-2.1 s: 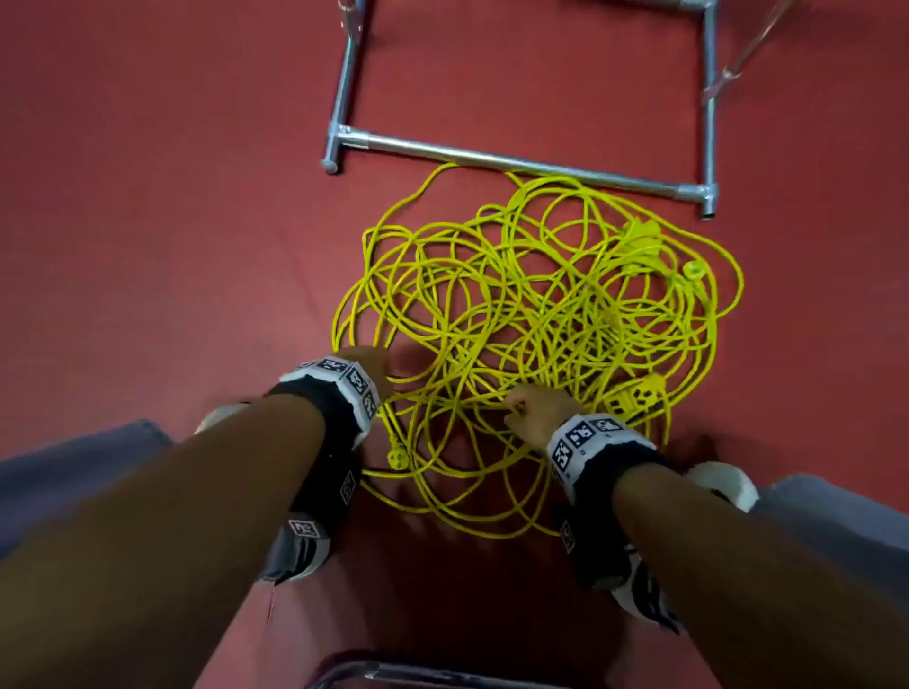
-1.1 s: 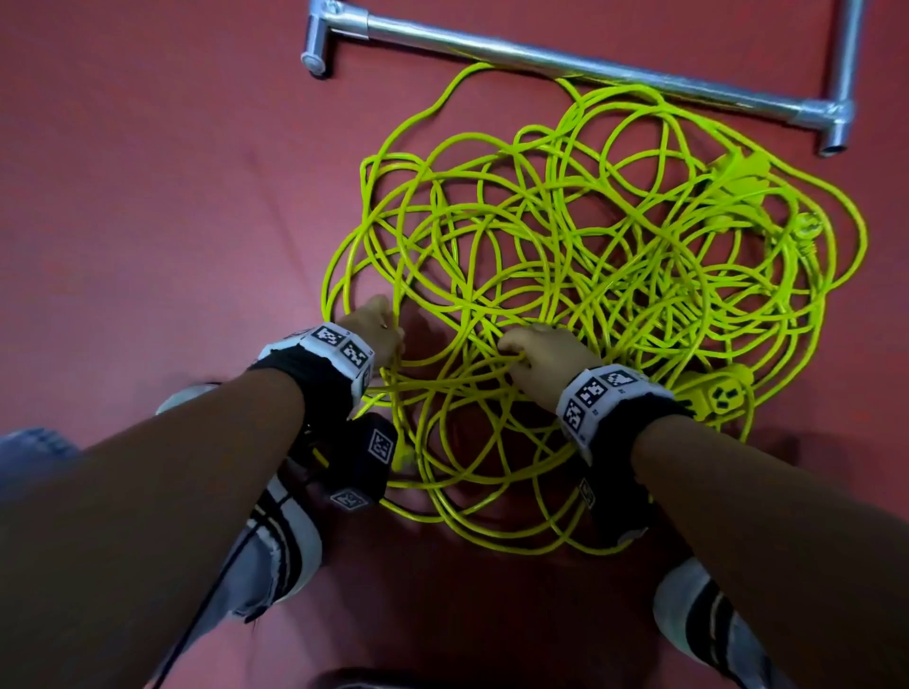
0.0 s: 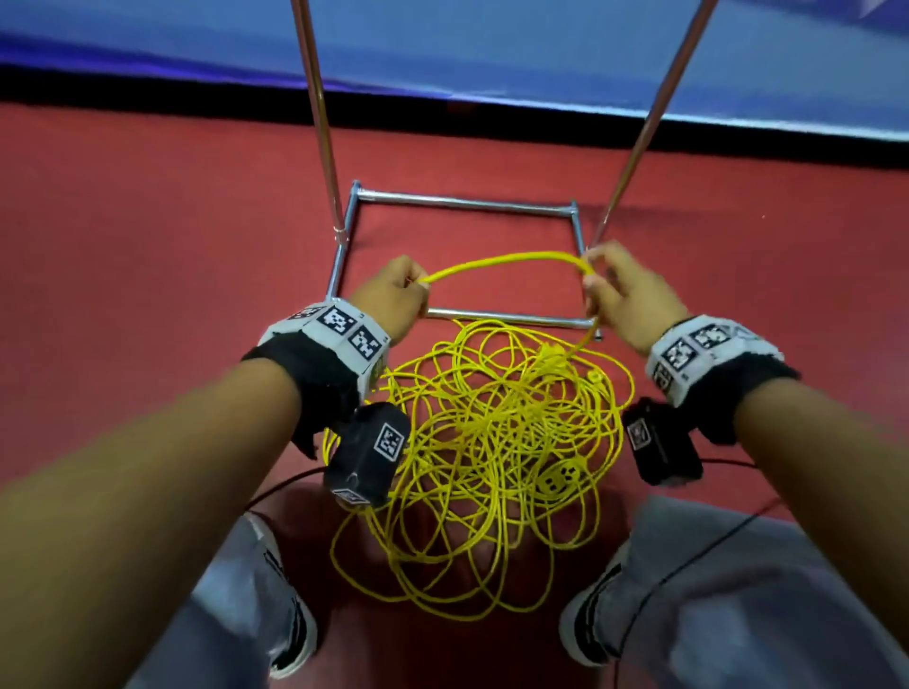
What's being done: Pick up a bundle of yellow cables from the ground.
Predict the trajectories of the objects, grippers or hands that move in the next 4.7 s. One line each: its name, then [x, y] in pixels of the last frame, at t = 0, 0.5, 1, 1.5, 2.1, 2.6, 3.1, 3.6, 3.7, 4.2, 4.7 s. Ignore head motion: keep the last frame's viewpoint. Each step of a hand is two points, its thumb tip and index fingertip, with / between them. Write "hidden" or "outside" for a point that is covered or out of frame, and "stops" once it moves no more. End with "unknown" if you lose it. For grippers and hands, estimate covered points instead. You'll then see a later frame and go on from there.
tangled yellow cable bundle: [490, 440] [493, 433] [486, 414] [490, 419] [498, 415] [494, 416] [493, 418] [490, 419] [493, 415] [492, 415] [485, 412]
left hand: [430, 283]/[427, 292] [461, 331]/[444, 353] [440, 306]/[427, 329] [426, 300]/[424, 327] [487, 299]/[490, 300] [477, 319]/[492, 299] [479, 329]/[491, 312] [483, 343]/[493, 280] [481, 346]/[492, 312] [459, 350]/[470, 354] [442, 284]/[456, 280]
right hand: [586, 277]/[576, 267] [552, 324]/[537, 308] [551, 373]/[542, 377] [559, 318]/[563, 322] [534, 341]/[515, 327] [510, 334]/[519, 311] [501, 303]/[494, 305] [486, 295]/[484, 299] [509, 276]/[505, 281] [538, 270]/[532, 275] [525, 334]/[511, 327]

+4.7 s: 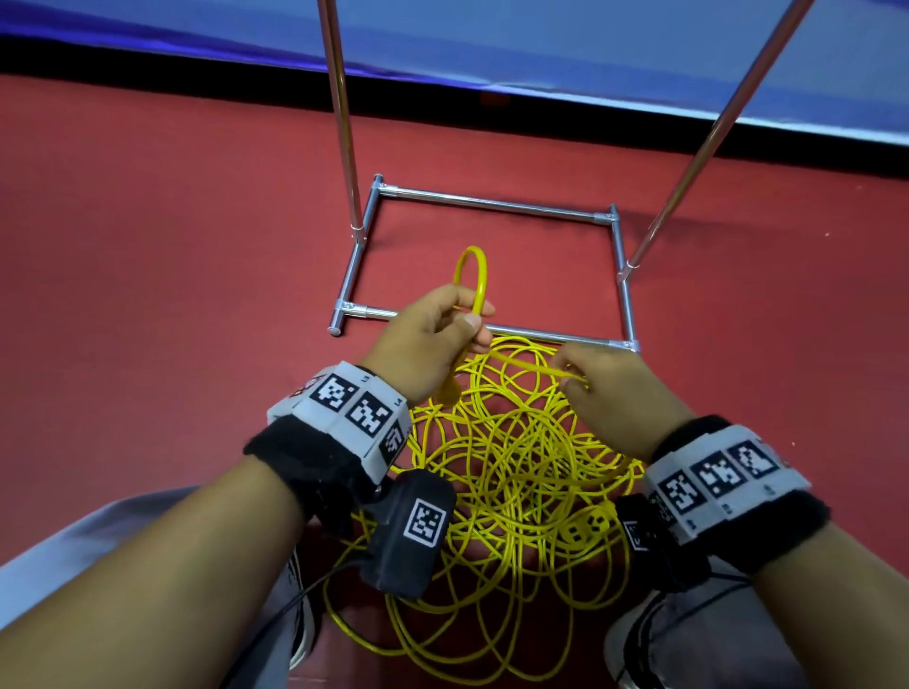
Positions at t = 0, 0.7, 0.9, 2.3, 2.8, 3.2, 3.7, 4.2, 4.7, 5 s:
tangled yellow cable bundle: [511, 469] [515, 467] [509, 466] [512, 460] [515, 468] [515, 470] [517, 477] [527, 481] [515, 466] [512, 462]
left hand: [471, 317]/[491, 315] [458, 319]/[468, 321] [446, 321]/[456, 322] [459, 303]/[475, 323] [499, 360]/[512, 381] [488, 338]/[506, 343] [500, 376]/[525, 362] [523, 356]/[536, 374] [474, 298]/[486, 323] [455, 309]/[482, 337]
right hand: [568, 379]/[550, 369] [533, 402]/[529, 383] [560, 388]/[544, 370] [577, 363]/[541, 338] [548, 366]/[538, 346] [531, 361]/[537, 350] [522, 361]/[514, 360] [530, 343]/[522, 341] [542, 388]/[531, 394] [573, 327]/[565, 311]

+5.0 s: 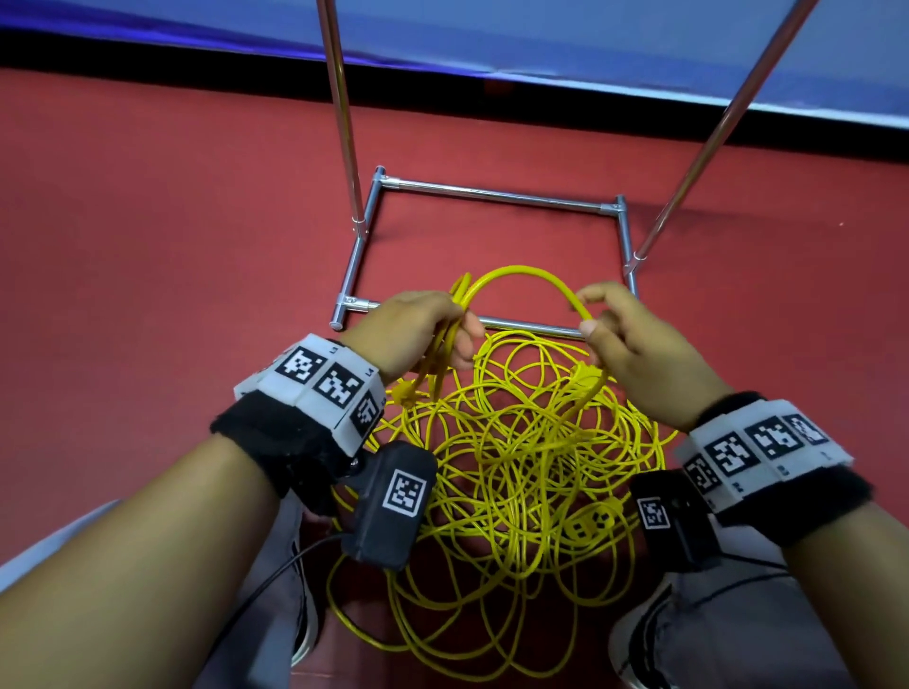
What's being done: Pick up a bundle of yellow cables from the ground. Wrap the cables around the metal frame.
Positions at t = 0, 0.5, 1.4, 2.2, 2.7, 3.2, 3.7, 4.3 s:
left hand: [455, 305]/[483, 333] [483, 339]/[509, 367] [468, 243]/[461, 288] [499, 294]/[492, 327] [488, 274]/[476, 303] [467, 259]/[460, 290] [491, 293]/[502, 316] [464, 282]/[467, 302]
right hand: [578, 323]/[570, 306] [551, 325]/[532, 316] [520, 402]/[524, 411] [547, 372]/[533, 370] [527, 360]/[541, 349] [511, 387]/[499, 387] [565, 353]/[546, 354] [554, 346]/[566, 331]

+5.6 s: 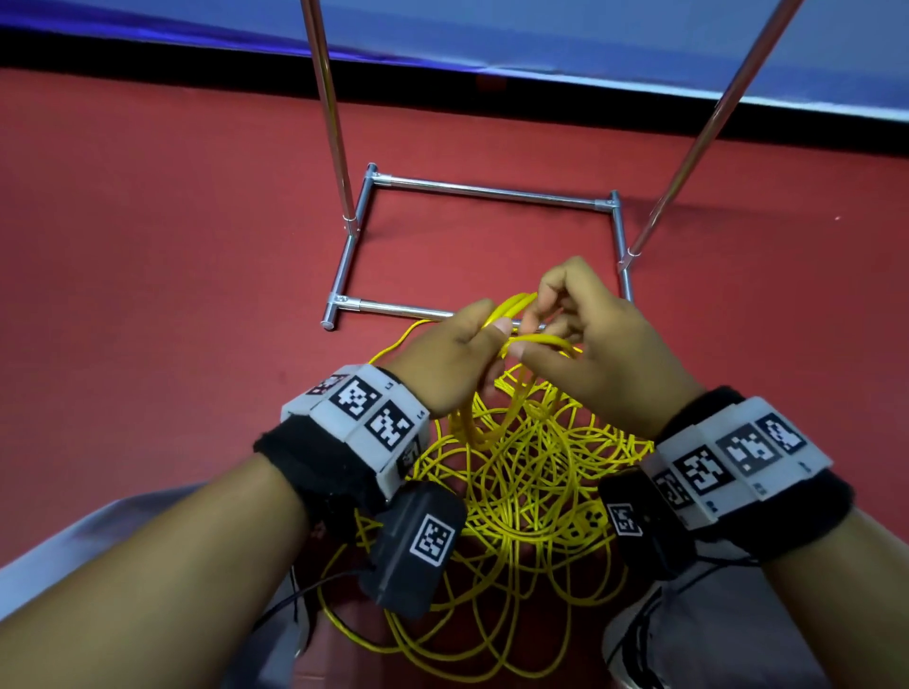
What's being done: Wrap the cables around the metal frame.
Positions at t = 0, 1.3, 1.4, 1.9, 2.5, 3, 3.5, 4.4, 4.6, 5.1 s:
tangled yellow cable bundle: [514, 469] [513, 465] [512, 464] [504, 460] [497, 464] [500, 463] [497, 454] [513, 454] [506, 460] [501, 446]
left hand: [523, 317]/[504, 342] [491, 317]/[486, 340] [492, 321]/[487, 344] [474, 282]/[464, 312] [498, 341]/[468, 350] [486, 342]/[476, 348] [446, 269]/[438, 295] [496, 307]/[503, 323] [478, 281]/[485, 300] [458, 269]/[472, 285]
right hand: [509, 350]/[544, 315] [516, 343]/[530, 294] [517, 345]/[519, 298] [535, 366]/[525, 338] [536, 345]/[518, 346] [553, 336]/[539, 338] [561, 383]/[544, 390] [559, 297]/[557, 289] [497, 398]/[473, 382] [524, 336]/[516, 339]

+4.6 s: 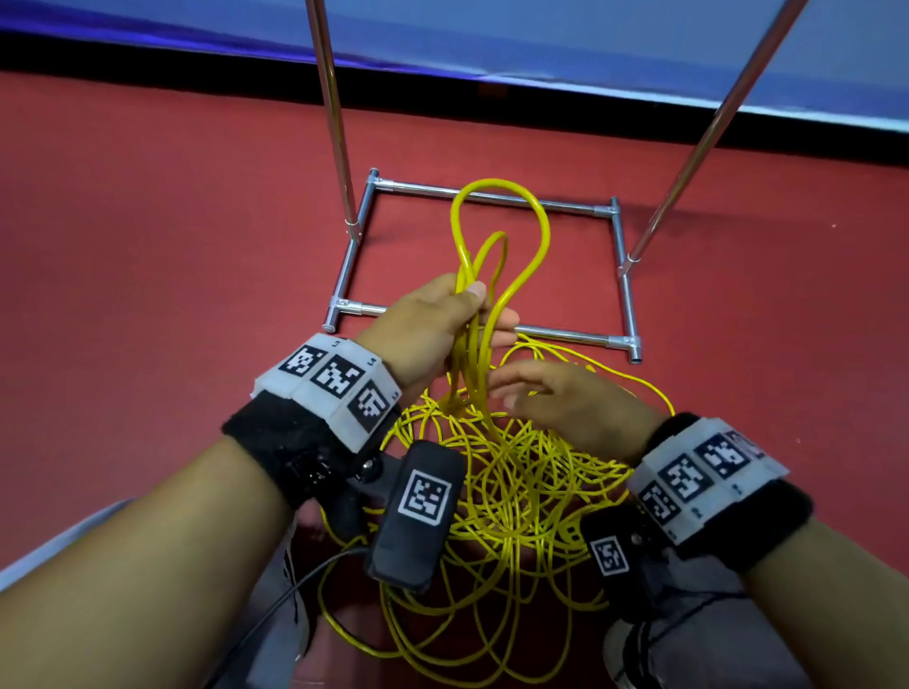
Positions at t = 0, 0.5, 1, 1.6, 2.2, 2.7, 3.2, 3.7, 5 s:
left hand: [483, 285]/[491, 304] [464, 273]/[478, 288] [470, 245]/[469, 271] [502, 285]/[494, 308] [460, 284]/[468, 297] [529, 323]/[520, 345] [484, 290]/[493, 308] [451, 254]/[450, 277] [485, 297]/[488, 315]
right hand: [501, 400]/[478, 385] [529, 340]/[520, 342] [553, 382]/[562, 388] [526, 347]/[534, 339] [551, 329]/[547, 333] [510, 360]/[546, 326] [571, 301]/[553, 294] [564, 355]/[548, 375] [566, 320]/[560, 308]

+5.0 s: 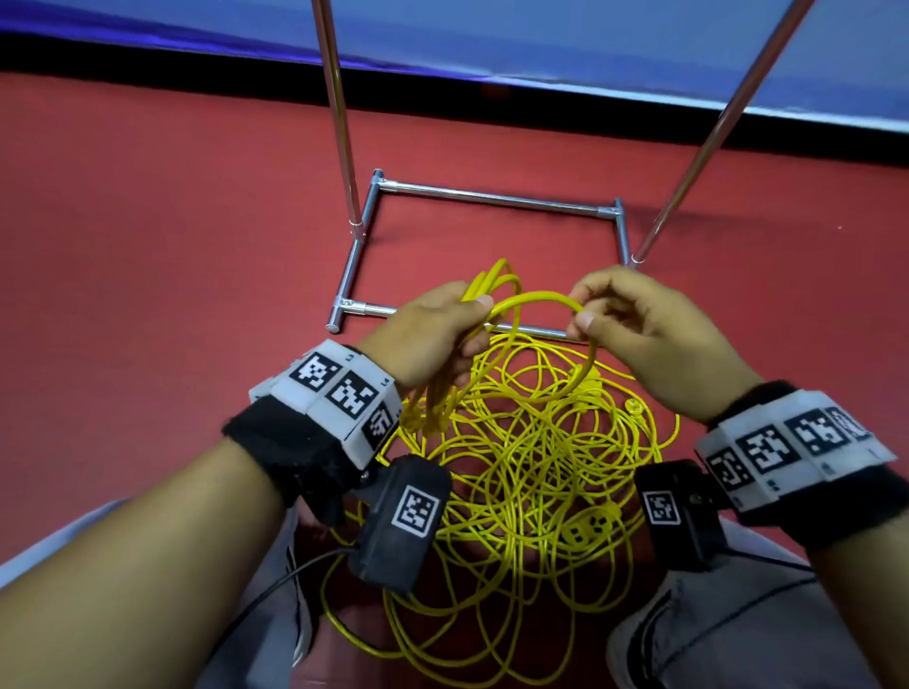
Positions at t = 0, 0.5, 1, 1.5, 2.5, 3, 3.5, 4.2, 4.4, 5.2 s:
left hand: [490, 296]/[493, 314] [499, 270]/[523, 335] [536, 314]/[532, 353] [492, 237]/[505, 293] [519, 330]/[525, 350] [478, 281]/[494, 299] [481, 268]/[497, 280] [449, 247]/[468, 269] [441, 229]/[466, 248] [526, 314]/[527, 324]
right hand: [572, 319]/[566, 307] [556, 300]/[546, 291] [586, 269]/[572, 260] [554, 348]/[535, 337] [596, 268]/[573, 260] [512, 362]/[504, 362] [477, 368]/[482, 392] [598, 312]/[619, 336] [579, 358]/[608, 369] [519, 374]/[564, 342]

